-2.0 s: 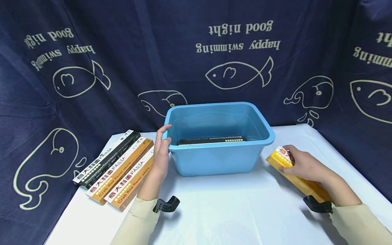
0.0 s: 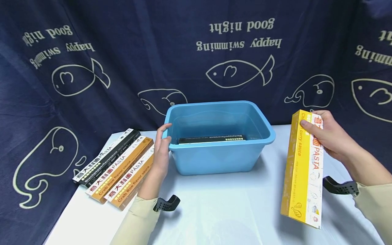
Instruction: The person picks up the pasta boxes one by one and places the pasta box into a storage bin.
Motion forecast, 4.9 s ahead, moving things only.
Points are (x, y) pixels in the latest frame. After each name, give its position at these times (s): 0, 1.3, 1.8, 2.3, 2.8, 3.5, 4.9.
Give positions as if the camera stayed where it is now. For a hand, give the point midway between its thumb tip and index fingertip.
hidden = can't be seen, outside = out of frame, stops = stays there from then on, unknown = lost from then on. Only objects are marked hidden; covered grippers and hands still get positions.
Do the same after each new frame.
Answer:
yellow pasta box: (303, 168) hidden (263, 135) (260, 133) (256, 130) (254, 128) (228, 129)

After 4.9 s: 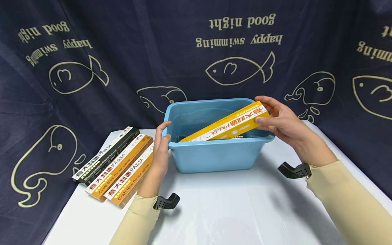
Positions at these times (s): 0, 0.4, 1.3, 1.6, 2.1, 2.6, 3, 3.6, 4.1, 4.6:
yellow pasta box: (228, 127) (223, 128) (223, 130) (223, 131) (206, 140) stops
right hand: (255, 110) (246, 113) (241, 117) (242, 117) (244, 116) (253, 110) (265, 112) (263, 122) (265, 121) (268, 122)

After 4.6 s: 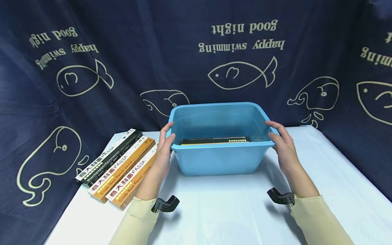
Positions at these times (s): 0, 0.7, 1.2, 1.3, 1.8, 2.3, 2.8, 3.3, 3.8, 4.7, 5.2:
orange and white pasta box: (134, 177) (134, 177) (134, 177) (134, 177) (134, 177) (134, 177) (134, 177) (152, 172) (150, 169) (147, 165) (144, 162)
left hand: (173, 129) (153, 142) (134, 158) (132, 161) (128, 173) (125, 182) (126, 188) (127, 193) (121, 187) (113, 178) (109, 175)

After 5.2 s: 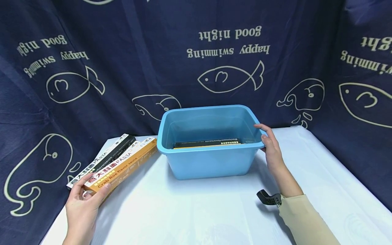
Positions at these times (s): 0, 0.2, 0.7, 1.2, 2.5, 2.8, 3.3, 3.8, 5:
orange and white pasta box: (121, 167) (120, 162) (117, 150) (120, 140) (160, 123) (166, 122) (174, 120) (187, 119) (201, 122)
left hand: (100, 181) (98, 177) (91, 168) (95, 158) (129, 133) (135, 129) (144, 122) (156, 117) (176, 112)

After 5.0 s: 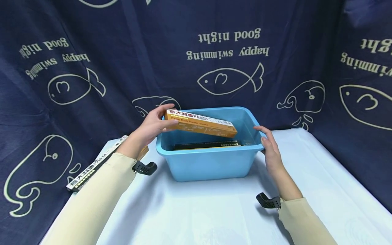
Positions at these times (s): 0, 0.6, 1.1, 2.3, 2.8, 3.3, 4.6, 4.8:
orange and white pasta box: (200, 124) (201, 127) (203, 128) (206, 129) (207, 141) stops
left hand: (175, 114) (181, 113) (181, 112) (181, 114) (181, 111) (178, 111) (166, 129) (164, 131)

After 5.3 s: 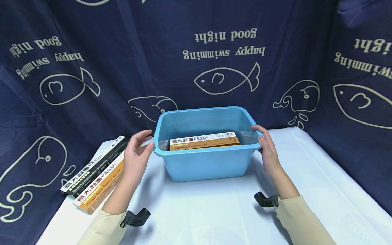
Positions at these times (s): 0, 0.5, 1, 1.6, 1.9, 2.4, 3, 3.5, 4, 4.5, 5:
orange and white pasta box: (107, 180) (107, 180) (107, 180) (107, 180) (107, 180) (107, 180) (110, 177) (110, 177) (109, 176) (111, 170) (110, 159)
left hand: (151, 136) (140, 147) (132, 156) (115, 165) (108, 169) (100, 176) (96, 186) (97, 188) (97, 188) (97, 184) (95, 176)

